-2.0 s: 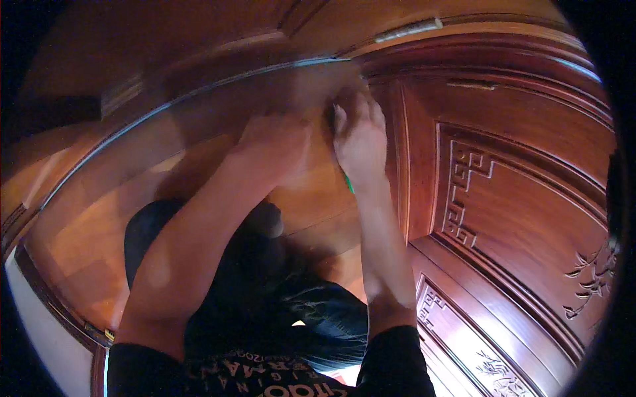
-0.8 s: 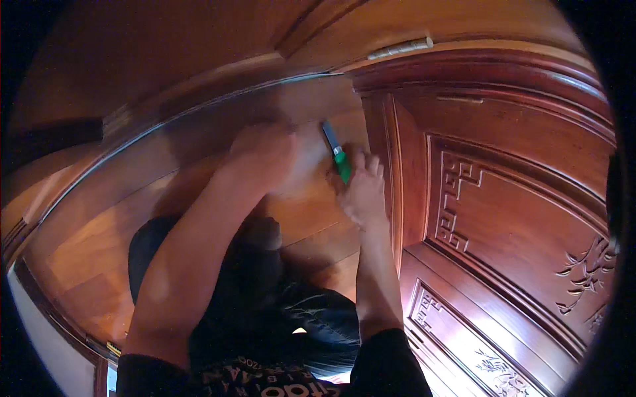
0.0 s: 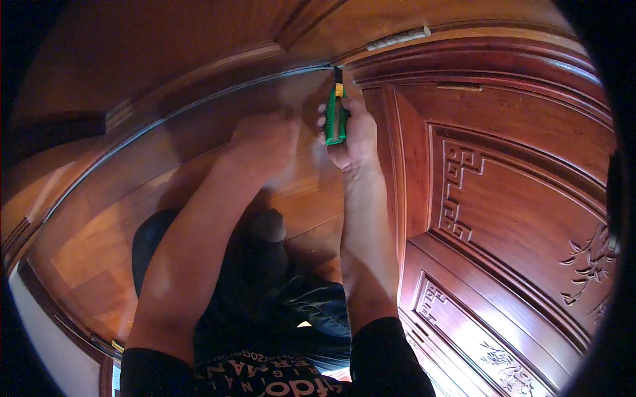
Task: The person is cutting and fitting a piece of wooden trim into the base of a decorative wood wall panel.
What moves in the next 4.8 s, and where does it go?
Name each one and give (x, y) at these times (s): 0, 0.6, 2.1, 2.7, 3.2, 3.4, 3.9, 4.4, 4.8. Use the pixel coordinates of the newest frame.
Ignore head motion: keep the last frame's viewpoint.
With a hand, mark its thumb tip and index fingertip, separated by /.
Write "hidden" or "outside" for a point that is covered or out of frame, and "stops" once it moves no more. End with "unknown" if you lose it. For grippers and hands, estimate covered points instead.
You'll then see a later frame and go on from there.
green utility knife: (337, 109) (344, 105) (290, 69) (318, 86) (300, 72) (296, 88) (338, 111) (322, 94) (328, 93)
left hand: (288, 133)/(288, 124) (288, 135)/(286, 125) (267, 127)/(258, 121) (293, 130)/(286, 126) (288, 112)/(283, 107) (282, 113)/(277, 109) (266, 118)/(262, 113) (269, 117)/(267, 112) (268, 116)/(268, 111)
right hand: (345, 98)/(330, 97) (351, 93)/(340, 89) (281, 68)/(299, 64) (298, 87)/(316, 77) (282, 75)/(298, 62) (273, 90)/(292, 73) (333, 115)/(346, 100) (329, 110)/(329, 79) (332, 106)/(332, 83)

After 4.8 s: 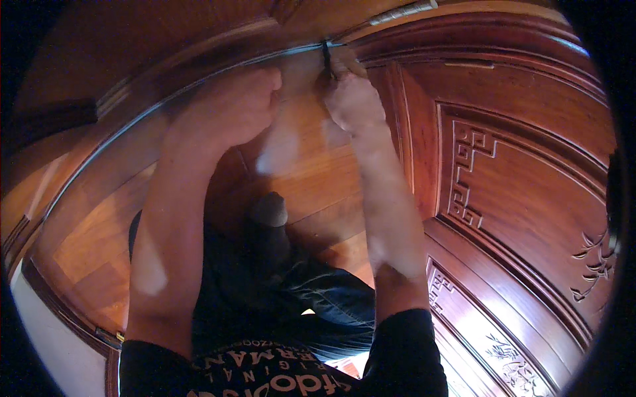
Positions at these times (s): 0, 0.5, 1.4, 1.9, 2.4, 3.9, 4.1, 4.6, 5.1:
green utility knife: (330, 71) (321, 72) (325, 72) (327, 72) (332, 67) (348, 159) (351, 157) (362, 149) (281, 133)
left hand: (267, 96)/(266, 90) (272, 99)/(269, 93) (266, 95)/(267, 86) (269, 99)/(269, 93) (272, 103)/(272, 92) (335, 84)/(345, 61) (324, 96)/(343, 83) (107, 236)/(100, 220) (117, 252)/(98, 237)
right hand: (334, 86)/(334, 62) (329, 92)/(327, 63) (332, 87)/(334, 83) (335, 84)/(335, 84) (337, 82)/(337, 82) (345, 169)/(360, 154) (345, 167)/(360, 152) (358, 159)/(374, 148) (269, 146)/(272, 101)

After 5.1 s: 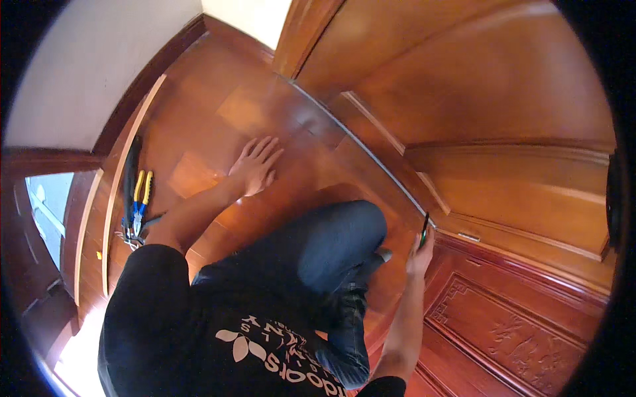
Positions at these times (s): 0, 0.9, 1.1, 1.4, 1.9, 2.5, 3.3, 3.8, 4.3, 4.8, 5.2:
green utility knife: (423, 237) (295, 124) (295, 123) (296, 117) (289, 119) (279, 113) (325, 148) (321, 122) (309, 101) stops
left hand: (273, 171)/(280, 148) (275, 117)/(282, 104) (281, 121)/(287, 104) (279, 121)/(286, 101) (273, 123)/(283, 103) (262, 113)/(275, 97) (258, 102)/(264, 98) (265, 110)/(271, 103) stops
right hand: (418, 237)/(429, 227) (298, 107)/(308, 101) (296, 106)/(306, 97) (293, 99)/(305, 92) (291, 100)/(298, 93) (284, 95)/(291, 88) (323, 142)/(326, 136) (318, 125)/(323, 107) (311, 106)/(309, 88) stops

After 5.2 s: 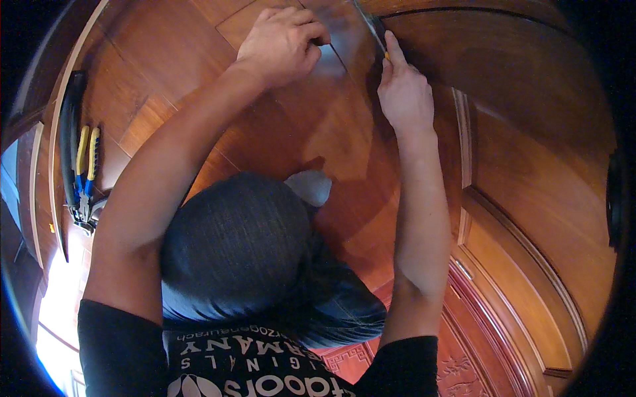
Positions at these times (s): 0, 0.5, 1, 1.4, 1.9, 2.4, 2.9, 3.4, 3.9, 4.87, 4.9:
green utility knife: (387, 55) (380, 49) (376, 38) (371, 31) (386, 51) (370, 35) (383, 28) (374, 33) (386, 43) (399, 73) (393, 86)
right hand: (388, 62)/(391, 35) (386, 60)/(390, 34) (390, 59)/(384, 30) (385, 55)/(375, 39) (399, 64)/(391, 37) (401, 44)/(383, 28) (382, 36)/(392, 34) (393, 45)/(392, 33) (395, 49)/(387, 29) (394, 81)/(403, 62) (392, 95)/(406, 73)

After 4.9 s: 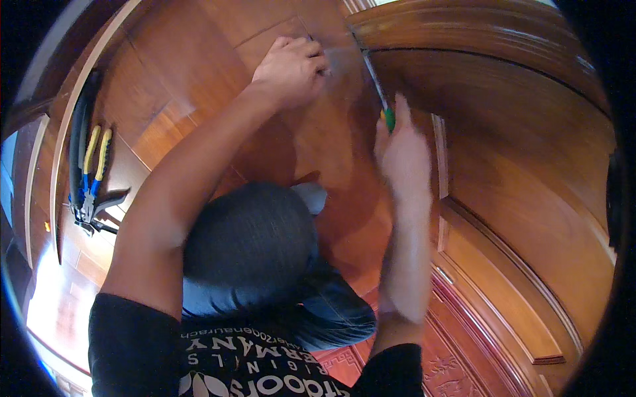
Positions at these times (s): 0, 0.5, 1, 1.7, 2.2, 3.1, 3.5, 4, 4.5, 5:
green utility knife: (388, 117) (343, 235) (339, 249) stops
long pale wooden trim strip: (65, 117) (65, 117) (60, 114) (389, 272) (401, 182) (398, 171) (413, 196) (414, 199) (416, 204) (390, 169)
left hand: (320, 74)/(325, 71) (258, 58)/(273, 46) (77, 94)/(73, 73) (373, 296)/(407, 288) (334, 92)/(355, 77) (334, 90)/(356, 76) (338, 70)/(362, 59) (342, 71)/(364, 56) (342, 72)/(361, 55) (342, 93)/(367, 79)
right hand: (385, 122)/(398, 103) (335, 234)/(348, 227) (335, 230)/(346, 222) (397, 302)/(397, 293) (414, 243)/(412, 236) (407, 234)/(401, 227) (409, 229)/(404, 231) (403, 229)/(412, 233) (410, 245)/(409, 250) (407, 263)/(408, 261)

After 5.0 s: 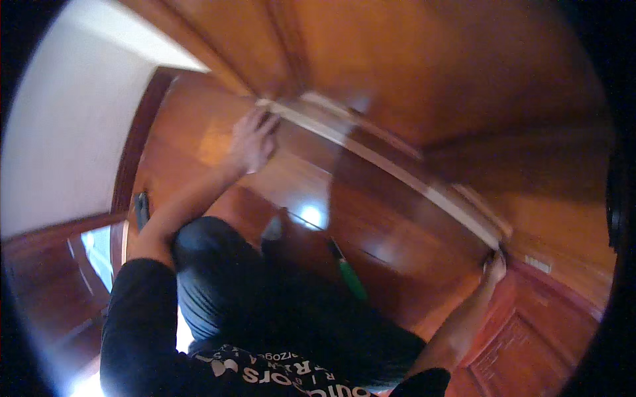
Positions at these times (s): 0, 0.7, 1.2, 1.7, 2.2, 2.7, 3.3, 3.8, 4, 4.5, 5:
long pale wooden trim strip: (390, 167) (386, 161) (409, 173) (417, 179) (388, 166) (407, 169) (403, 170) (396, 164) (392, 162) (387, 156) (376, 152)
left hand: (282, 137)/(289, 114) (272, 139)/(279, 114) (260, 132)/(266, 109) (264, 132)/(272, 108) (269, 140)/(277, 115) (269, 128)/(277, 108) (270, 131)/(276, 111) (277, 135)/(283, 111) (278, 134)/(283, 111) (231, 128)/(234, 112) (237, 123)/(239, 107)
right hand: (503, 261)/(504, 258) (497, 244)/(494, 241) (473, 227)/(482, 226) (472, 229)/(484, 228) (468, 230)/(479, 226) (458, 221)/(473, 216) (461, 226)/(476, 220) (464, 224)/(475, 215) (464, 224)/(475, 215) (468, 225)/(479, 216) (391, 180)/(390, 158)

